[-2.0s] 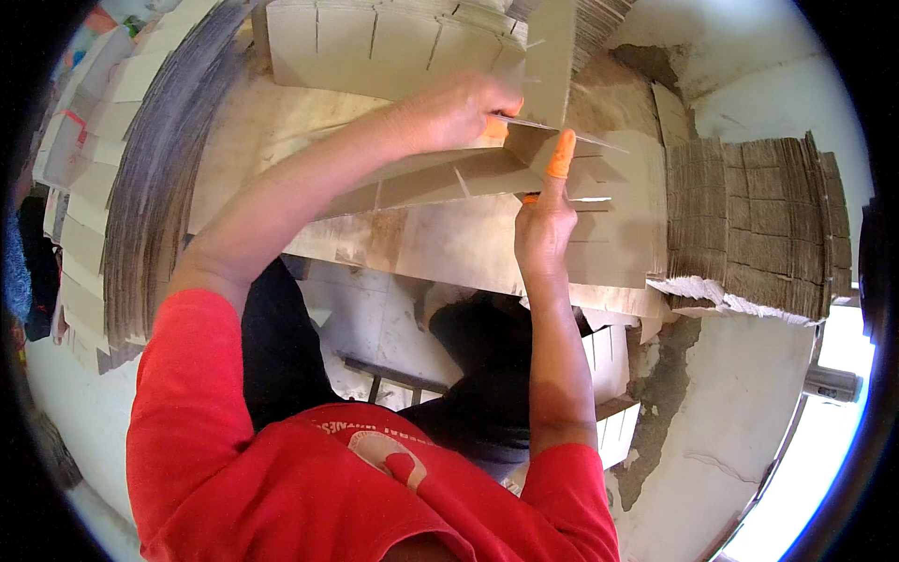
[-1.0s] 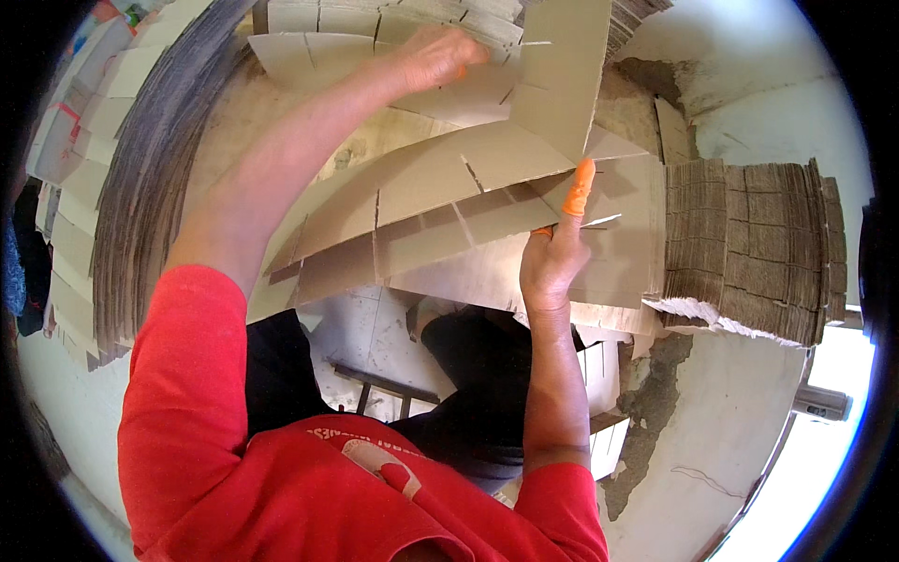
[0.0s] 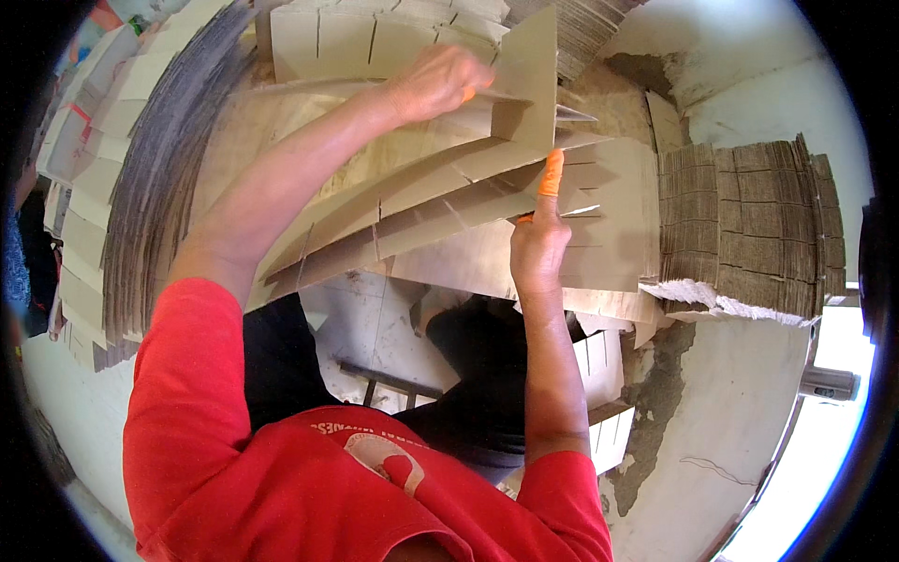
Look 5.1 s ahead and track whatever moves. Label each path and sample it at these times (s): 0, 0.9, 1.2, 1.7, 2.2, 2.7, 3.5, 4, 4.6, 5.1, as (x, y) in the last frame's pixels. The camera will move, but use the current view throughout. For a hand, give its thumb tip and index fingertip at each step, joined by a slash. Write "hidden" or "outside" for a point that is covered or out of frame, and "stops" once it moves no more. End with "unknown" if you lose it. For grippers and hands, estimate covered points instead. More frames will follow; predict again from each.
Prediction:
long slotted cardboard strip: (419, 225) (418, 239) (420, 243) (416, 250) (420, 254) (426, 250) (400, 253) (403, 252) (400, 213) (400, 213)
long slotted cardboard strip: (419, 184) (420, 184) (418, 187) (417, 197) (420, 205) (422, 209) (392, 210) (390, 158) stops
long slotted cardboard strip: (386, 105) (423, 128) (418, 127) (415, 133) (418, 140) (408, 162) (389, 168) (389, 161) (389, 161) (384, 117)
long slotted cardboard strip: (377, 45) (373, 49) (369, 51) (369, 51) (376, 70) (378, 88) (383, 95) stops
short slotted cardboard sheet: (528, 105) (536, 104) (534, 102) (540, 103) (542, 105) (533, 123) (531, 176) (537, 197) stops
short slotted cardboard sheet: (614, 218) (614, 218) (614, 218) (614, 218) (614, 218) (614, 218) (614, 218) (612, 222) (634, 197) (661, 134)
left hand: (462, 82)/(476, 79) (446, 53)/(459, 26) (436, 45)/(455, 34) (444, 41)/(458, 36) (445, 53)/(458, 44) (454, 76)/(456, 75) (456, 112)/(460, 86) (317, 274)/(321, 232) (351, 144)/(355, 124) (373, 105)/(383, 87)
right hand: (539, 221)/(561, 156) (538, 213)/(563, 160) (542, 192)/(556, 165) (529, 212)/(559, 169) (533, 204)/(562, 168) (551, 248)/(571, 175) (553, 242)/(553, 189) (618, 231)/(648, 216) (644, 243)/(666, 246) (704, 214)/(753, 174)

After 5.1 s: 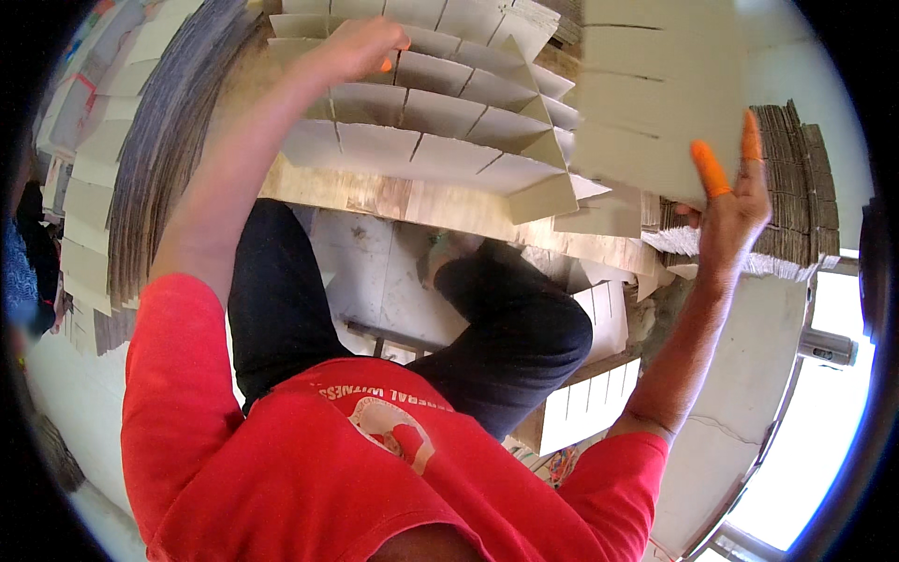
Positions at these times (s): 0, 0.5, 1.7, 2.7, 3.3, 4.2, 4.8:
long slotted cardboard strip: (400, 67) (395, 64) (399, 71) (379, 63) (396, 63) stops
short slotted cardboard sheet: (657, 77) (558, 85) (531, 87) (493, 103) (482, 184) stops
short slotted cardboard sheet: (607, 214) (607, 214) (607, 214) (607, 214) (611, 165) (505, 53) (457, 52)
left hand: (387, 59)/(396, 43) (423, 151)/(434, 132) (407, 68)/(422, 55) (440, 102)/(445, 71) (385, 145)/(393, 101) (378, 145)/(381, 127) (381, 133)/(381, 125)
right hand: (699, 149)/(741, 118) (607, 143)/(642, 85) (585, 132)/(602, 71) (527, 151)/(508, 88) (623, 203)/(646, 196) (570, 84)/(599, 26) (506, 68)/(526, 16)

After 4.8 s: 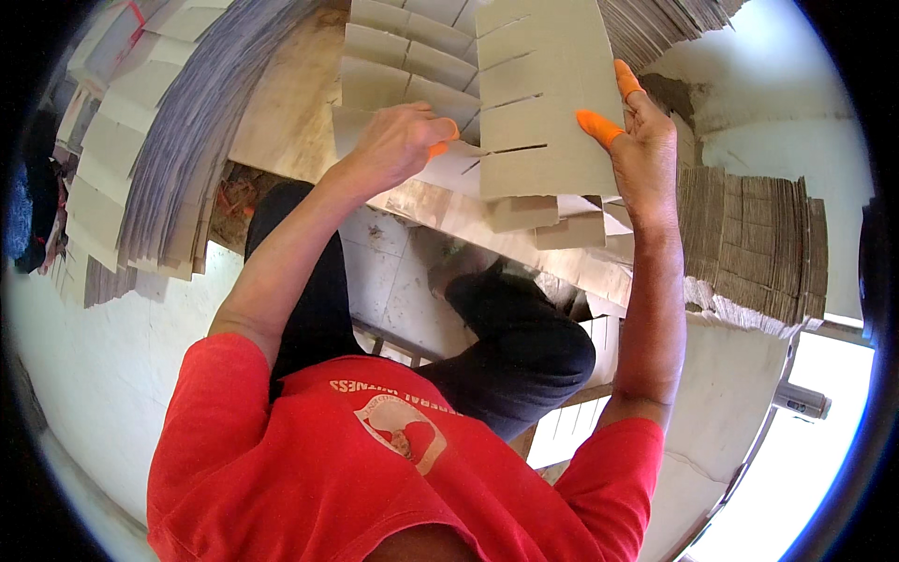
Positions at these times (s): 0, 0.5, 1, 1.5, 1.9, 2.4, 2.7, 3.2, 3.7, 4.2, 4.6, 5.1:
long slotted cardboard strip: (449, 166) (448, 165) (449, 162) (455, 157) (474, 163) (474, 163) (474, 163) (446, 168) (442, 165) (432, 167) (444, 160) (444, 163)
short slotted cardboard sheet: (548, 91) (536, 83) (516, 89) (486, 123) (472, 184) stops
short slotted cardboard sheet: hidden hidden hidden (650, 194) (650, 194) (648, 193) (719, 138) (474, 47) (449, 44) (429, 57) (415, 73) (407, 100)
left hand: (442, 143)/(445, 136) (444, 137)/(451, 131) (444, 137)/(452, 130) (449, 139)/(458, 131) (417, 140)/(434, 100) (371, 125)/(375, 86) (364, 121)/(368, 92) (374, 117)/(378, 105) (378, 114)/(381, 104) (379, 114)/(384, 101) (383, 114)/(386, 100) (383, 118)/(388, 92)
right hand: (581, 115)/(606, 71) (577, 108)/(601, 61) (546, 110)/(562, 63) (493, 161)/(490, 110) (654, 197)/(671, 193) (654, 234)/(673, 237) (709, 185)/(745, 182) (532, 82)/(562, 33) (514, 74)/(537, 23) (482, 73)/(491, 19) (453, 105)/(444, 37) (446, 128)/(441, 80)

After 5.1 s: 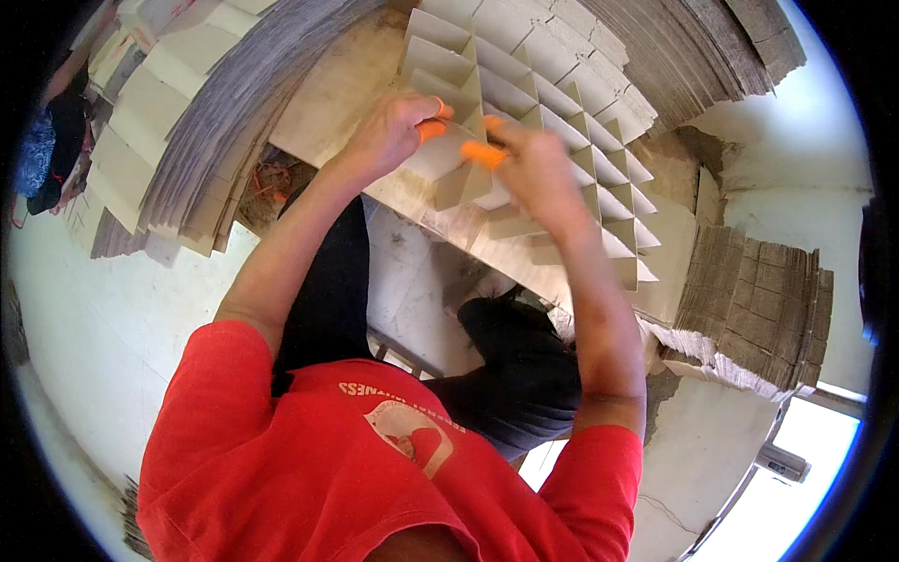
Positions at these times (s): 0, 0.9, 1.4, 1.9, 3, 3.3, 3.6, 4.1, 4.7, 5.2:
long slotted cardboard strip: (489, 190) (520, 151) (185, 78) (270, 9) hidden hidden hidden hidden hidden hidden
short slotted cardboard sheet: (667, 260) (667, 260) (667, 260) (650, 252) (722, 187) (694, 171) (684, 169) (652, 165) (658, 159) (673, 149)
long slotted cardboard strip: hidden (535, 69) (535, 69) (535, 69) (536, 75) (518, 99) (517, 115) (531, 140) (527, 157) (538, 191)
long slotted cardboard strip: hidden hidden hidden hidden hidden (604, 90) (604, 90) (604, 90) (604, 90) (546, 66)
left hand: (438, 134)/(448, 110) (477, 110)/(487, 105) (199, 46)/(196, 20) (294, 43)/(293, 20) (577, 68)/(592, 65) (567, 113)/(576, 113) (567, 132)/(572, 135) (594, 189)/(597, 187) (591, 201)/(598, 190) (570, 80)/(592, 65)
right hand: (498, 156)/(501, 109) (571, 213)/(588, 196) (650, 270)/(668, 255) (646, 295)/(668, 298) (684, 240)/(713, 239) (659, 230)/(713, 226) (651, 231)/(702, 220) (611, 223)/(656, 202) (622, 231)/(666, 207) (627, 228)/(675, 204)

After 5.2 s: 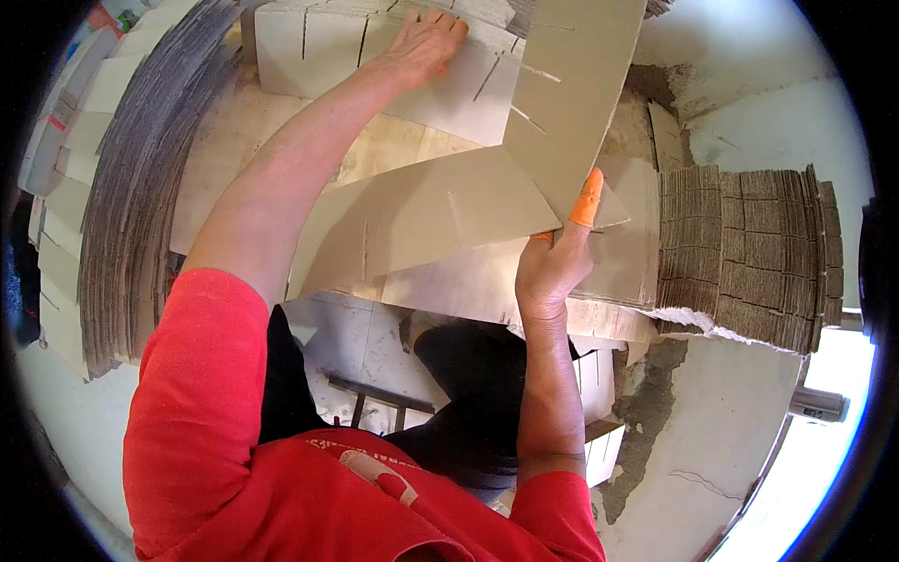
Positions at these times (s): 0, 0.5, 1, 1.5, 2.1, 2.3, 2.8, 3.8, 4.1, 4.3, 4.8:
short slotted cardboard sheet: (569, 98) (579, 97) (588, 103) (570, 106) (558, 109) (559, 133) (552, 110) (556, 96) (557, 100) (562, 99) (557, 122)
long slotted cardboard strip: (421, 214) (418, 219) (418, 221) (412, 227) (412, 233) (413, 223) (405, 231) (414, 267) (417, 269) (414, 265) (411, 235)
long slotted cardboard strip: (379, 63) (375, 61) (377, 66) (369, 87) (374, 119) (399, 162) (393, 174) (398, 198) (407, 202) (408, 200) (407, 190)
long slotted cardboard strip: hidden hidden hidden (383, 47) (383, 47) (383, 47) (383, 47) (363, 66) (367, 62) (373, 82) (386, 110)
left hand: (440, 61)/(458, 33) (440, 52)/(460, 34) (442, 58)/(448, 50) (446, 97)/(453, 99) (472, 115)/(473, 116) (496, 151)/(494, 150) (491, 65)/(477, 54) (450, 55)/(454, 48) (464, 68)/(473, 63) (467, 74)/(474, 68) (500, 117)/(503, 113)
right hand: (549, 218)/(601, 170) (557, 215)/(613, 173) (559, 215)/(619, 176) (552, 223)/(608, 178) (550, 235)/(596, 185) (540, 239)/(572, 184) (542, 243)/(583, 186) (549, 235)/(593, 197) (554, 241)/(598, 197) (551, 239)/(593, 194) (538, 248)/(570, 189)

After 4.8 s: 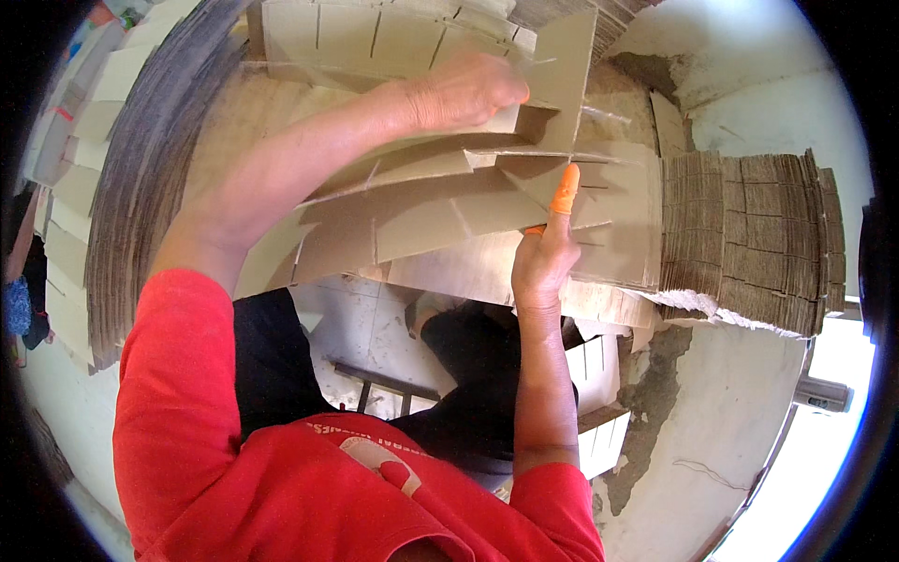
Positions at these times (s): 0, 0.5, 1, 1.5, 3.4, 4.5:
short slotted cardboard sheet: (559, 105) (555, 97) (547, 87) (544, 94) (536, 143) (540, 180)
long slotted cardboard strip: (417, 218) (413, 234) (414, 247) (414, 237) (398, 272) (424, 305)
long slotted cardboard strip: (414, 162) (413, 188) (417, 199) (417, 180) (413, 201) (409, 210)
long slotted cardboard strip: (393, 91) (416, 143) (420, 145) (416, 145) (413, 176) (378, 153)
long slotted cardboard strip: (379, 35) (379, 35) (373, 40) (376, 59) (372, 96) (308, 118)
left hand: (504, 101)/(507, 96) (466, 56)/(476, 20) (456, 36)/(468, 28) (466, 46)/(480, 42) (461, 98)/(466, 92) (315, 125)/(322, 95)
right hand: (542, 229)/(573, 169) (544, 228)/(576, 175) (547, 223)/(574, 174) (548, 233)/(573, 172) (562, 262)/(579, 195) (575, 241)/(573, 197)

